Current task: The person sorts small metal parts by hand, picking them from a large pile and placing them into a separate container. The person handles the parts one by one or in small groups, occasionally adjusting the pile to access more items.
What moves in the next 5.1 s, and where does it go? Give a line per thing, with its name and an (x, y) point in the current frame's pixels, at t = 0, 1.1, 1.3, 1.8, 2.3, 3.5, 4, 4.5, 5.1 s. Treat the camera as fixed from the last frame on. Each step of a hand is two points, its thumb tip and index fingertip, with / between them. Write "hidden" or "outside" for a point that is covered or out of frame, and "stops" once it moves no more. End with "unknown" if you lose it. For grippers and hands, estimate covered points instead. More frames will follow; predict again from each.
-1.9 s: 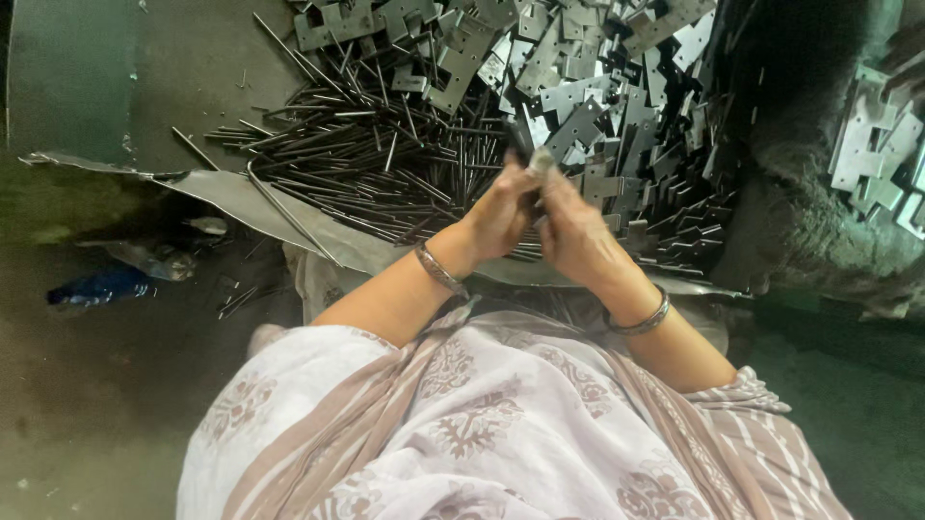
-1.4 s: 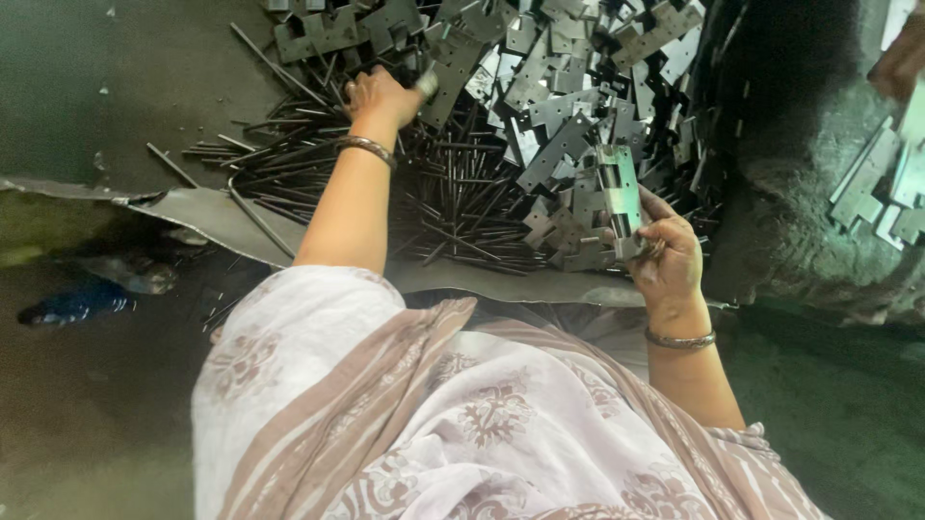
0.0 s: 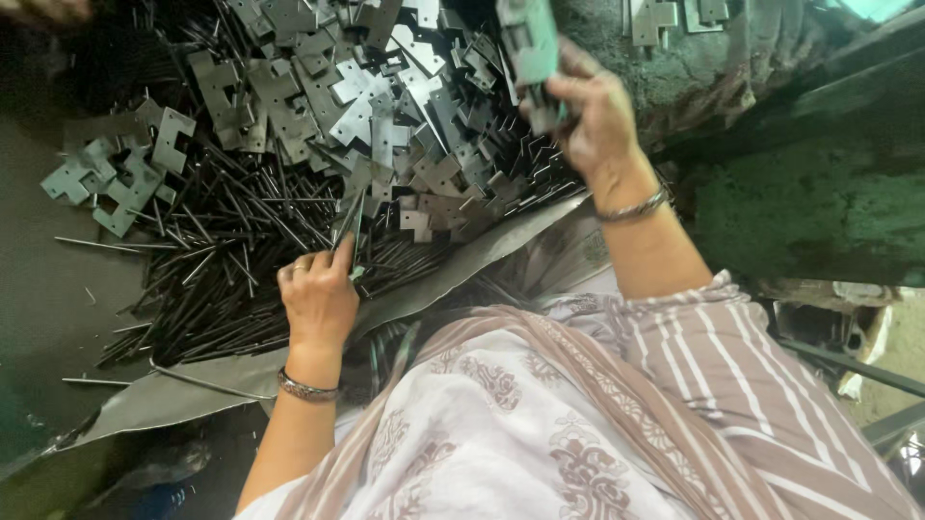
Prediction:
notched steel hinge leaf: (351, 217) (222, 299) (189, 302) (287, 233) (226, 258) hidden hidden hidden hidden
notched steel hinge leaf: hidden hidden hidden hidden hidden (341, 152) (270, 225) (163, 259) (454, 120)
notched steel hinge leaf: hidden hidden hidden hidden hidden hidden (428, 160) (424, 178) (442, 136)
left hand: (338, 270)/(347, 233) (143, 323)/(165, 288) (111, 292)/(144, 260) (296, 227)/(298, 219) (213, 239)/(201, 221) (366, 194)/(361, 171) (263, 224)/(253, 219) (219, 245)/(193, 226) (311, 176)/(317, 169)
right hand: (558, 78)/(553, 38) outside (431, 114)/(413, 108) (347, 147)/(324, 112) (443, 109)/(435, 87) (543, 46)/(540, 31) (446, 184)/(421, 144) (446, 173)/(424, 162) (475, 148)/(461, 111)

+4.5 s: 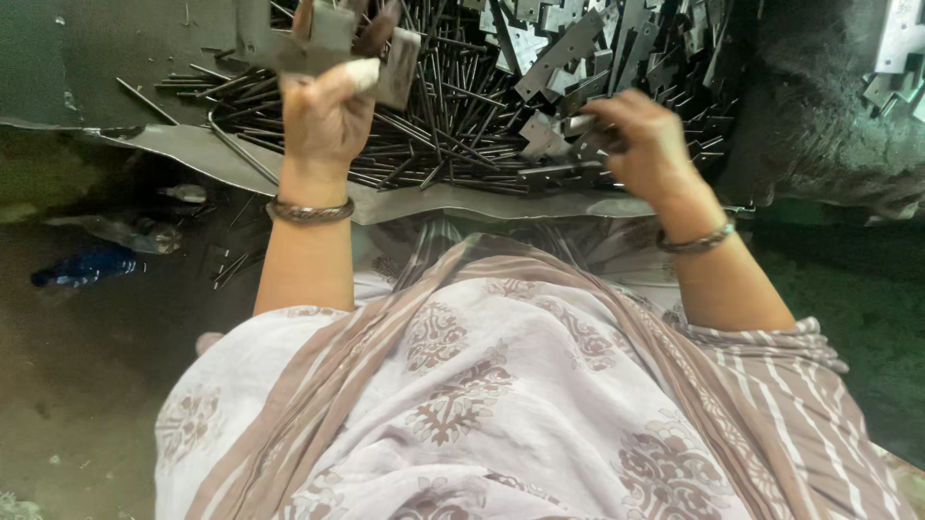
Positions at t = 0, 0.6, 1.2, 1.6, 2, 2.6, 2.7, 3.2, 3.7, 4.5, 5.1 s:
notched steel hinge leaf: (325, 46) (648, 86) (540, 70) (543, 81) (536, 92) (552, 80) (584, 92) hidden hidden hidden hidden
notched steel hinge leaf: (581, 126) (624, 95) hidden hidden hidden hidden hidden hidden hidden hidden hidden
notched steel hinge leaf: hidden (448, 64) (521, 96) hidden hidden hidden hidden hidden hidden hidden hidden
notched steel hinge leaf: hidden hidden hidden hidden outside outside outside (493, 137) (540, 100) hidden hidden
notched steel hinge leaf: hidden hidden hidden hidden hidden hidden hidden hidden hidden (356, 74) (436, 115)
notched steel hinge leaf: hidden hidden hidden hidden hidden hidden hidden hidden hidden (631, 90) (605, 113)
left hand: (379, 68)/(379, 30) (473, 59)/(482, 56) (523, 122)/(522, 102) outside outside outside outside (504, 165)/(482, 129) (539, 165)/(544, 151) (332, 13)/(357, 28) (443, 111)/(448, 102)
right hand: (604, 133)/(594, 109) (650, 124)/(660, 81) (555, 132)/(557, 79) (575, 147)/(566, 93) (575, 150)/(561, 98) (585, 136)/(576, 89) (605, 135)/(606, 93) unknown

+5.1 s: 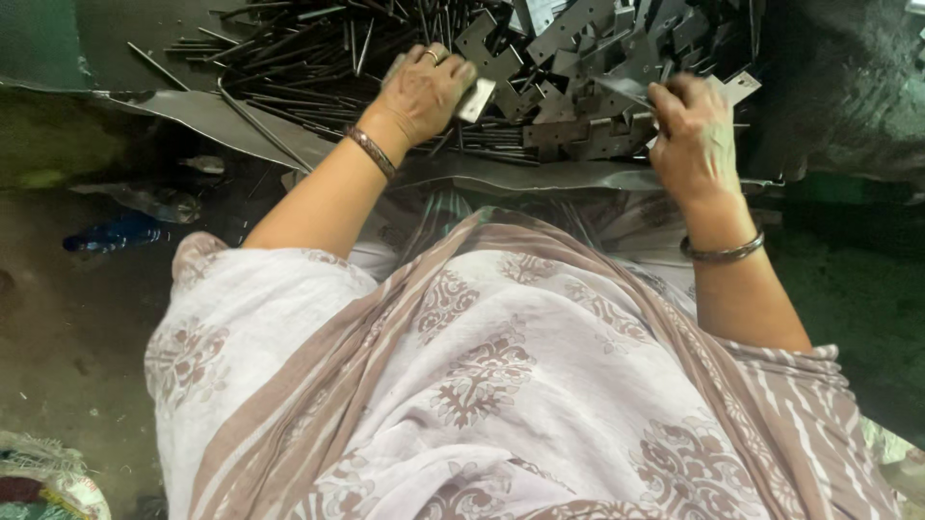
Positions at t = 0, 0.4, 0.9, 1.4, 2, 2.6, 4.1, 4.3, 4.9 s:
notched steel hinge leaf: (451, 90) (452, 102) (621, 104) (686, 111) (858, 40) hidden hidden hidden hidden
notched steel hinge leaf: (639, 90) (654, 61) (645, 100) (714, 111) (885, 40) hidden hidden hidden hidden
notched steel hinge leaf: hidden hidden hidden hidden hidden (468, 131) (922, 32) outside outside
left hand: (459, 86)/(465, 75) (457, 75)/(471, 44) (528, 77)/(485, 6) (561, 152)/(571, 119) (489, 146)/(482, 114) (461, 143)/(465, 130) (560, 160)/(580, 100) (545, 160)/(565, 122) (546, 154)/(568, 124)
right hand: (663, 126)/(653, 92) (646, 99)/(664, 60) (654, 147)/(661, 102) (714, 151)/(725, 108) (861, 98)/outside unknown

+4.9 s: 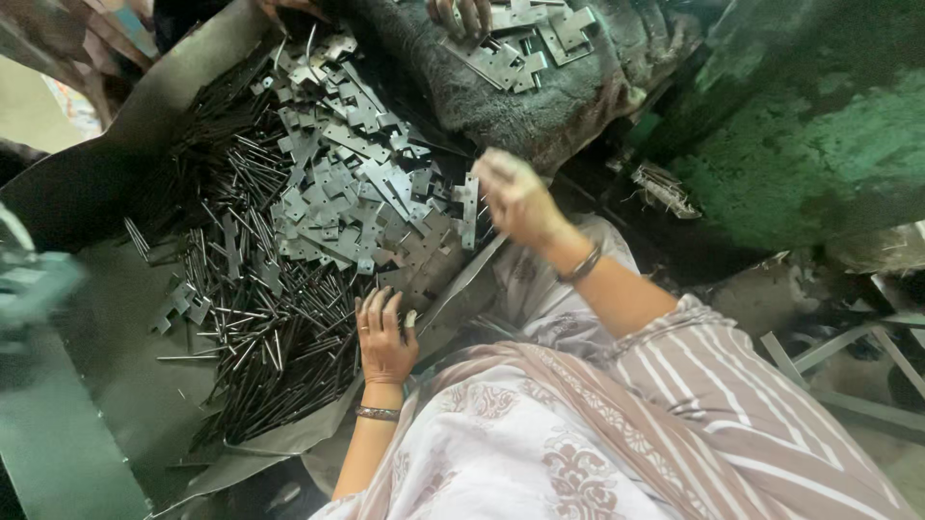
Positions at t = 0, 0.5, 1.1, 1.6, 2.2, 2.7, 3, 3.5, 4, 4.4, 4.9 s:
U-shaped bent metal rod rake: hidden hidden hidden hidden hidden (233, 405) (228, 341) (192, 235) (225, 270) (318, 344) (89, 399)
left hand: (409, 317)/(398, 294) (469, 333)/(465, 311) (439, 340)/(423, 322) (245, 416)/(257, 406) (281, 413)/(279, 409) (263, 397)/(255, 389) (293, 355)/(277, 343) (224, 397)/(181, 410) (229, 386)/(173, 413) (224, 396)/(166, 424) (211, 427)/(166, 445)
right hand: (489, 186)/(479, 173) (461, 235)/(473, 233) (457, 218)/(467, 214) (455, 197)/(480, 195) (444, 193)/(467, 188) (368, 289)/(347, 273) (317, 366)/(283, 340) (237, 254)/(246, 235) (285, 271)/(258, 245) (382, 325)/(328, 298) (151, 362)/(103, 343)

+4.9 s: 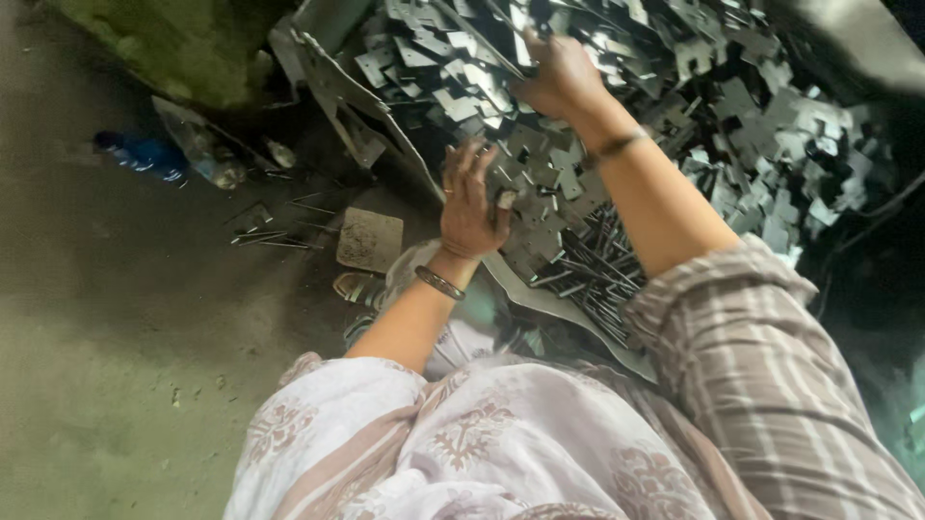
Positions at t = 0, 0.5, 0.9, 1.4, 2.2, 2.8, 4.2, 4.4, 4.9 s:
U-shaped bent metal rod rake: (484, 32) (508, 161) (526, 254) (571, 132) (597, 204) (719, 156) (758, 309) (768, 314) (780, 251)
left hand: (512, 191)/(490, 148) (551, 208)/(537, 155) (541, 200)/(526, 133) (504, 179)/(474, 117) (510, 197)/(490, 140) (500, 199)/(492, 151) (560, 240)/(571, 199) (555, 232)/(562, 193) (604, 256)/(622, 245)
right hand: (520, 87)/(535, 35) (551, 156)/(549, 88) (591, 287)/(588, 215) (602, 215)/(616, 147) (586, 269)/(583, 211) (658, 198)/(702, 163) (693, 376)/(717, 336) (705, 371)/(742, 340) (680, 295)/(718, 258)

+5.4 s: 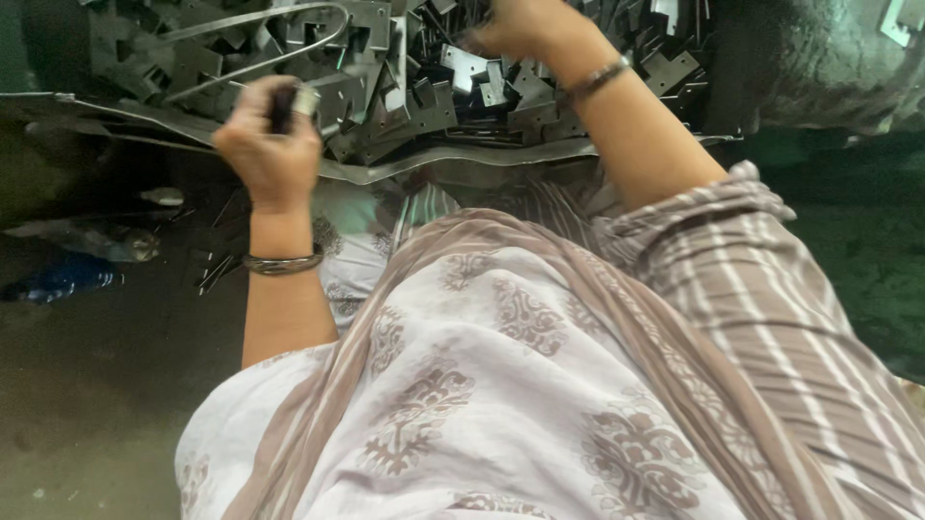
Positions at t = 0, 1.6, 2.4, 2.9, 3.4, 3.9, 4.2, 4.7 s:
notched steel hinge leaf: hidden outside (653, 37) hidden hidden hidden hidden hidden
notched steel hinge leaf: hidden (644, 39) (663, 52) hidden hidden hidden hidden hidden
notched steel hinge leaf: hidden hidden hidden (406, 52) outside hidden hidden hidden
shiny steel hinge leaf: hidden hidden hidden hidden hidden (638, 46) (672, 19) (646, 23)
left hand: (299, 93)/(287, 79) outside (413, 146)/(449, 107) (427, 75)/(428, 25) outside (437, 19)/(439, 5) (429, 35)/(445, 9) (430, 43)/(427, 18)

